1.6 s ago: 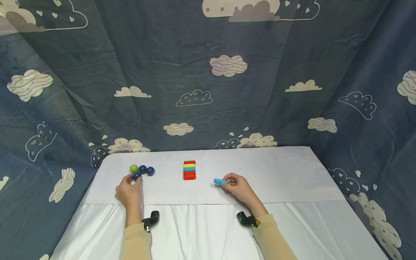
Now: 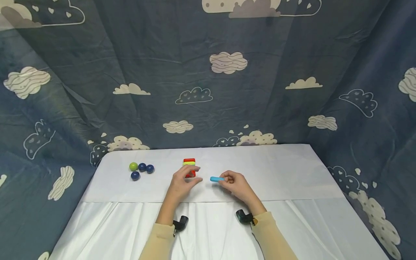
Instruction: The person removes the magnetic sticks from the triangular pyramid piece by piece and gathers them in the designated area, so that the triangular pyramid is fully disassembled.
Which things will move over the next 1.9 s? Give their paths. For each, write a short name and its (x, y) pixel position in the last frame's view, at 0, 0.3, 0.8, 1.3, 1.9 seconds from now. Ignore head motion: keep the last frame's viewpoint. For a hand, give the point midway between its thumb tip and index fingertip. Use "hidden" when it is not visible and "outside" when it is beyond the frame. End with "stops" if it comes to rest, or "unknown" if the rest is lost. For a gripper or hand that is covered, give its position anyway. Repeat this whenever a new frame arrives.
light blue magnetic stick: (218, 179) (215, 180) (211, 180) (206, 178) (195, 178)
left hand: (206, 173) (214, 178) (213, 181) (208, 178) (197, 178)
right hand: (225, 180) (223, 180) (219, 180) (217, 179) (206, 178)

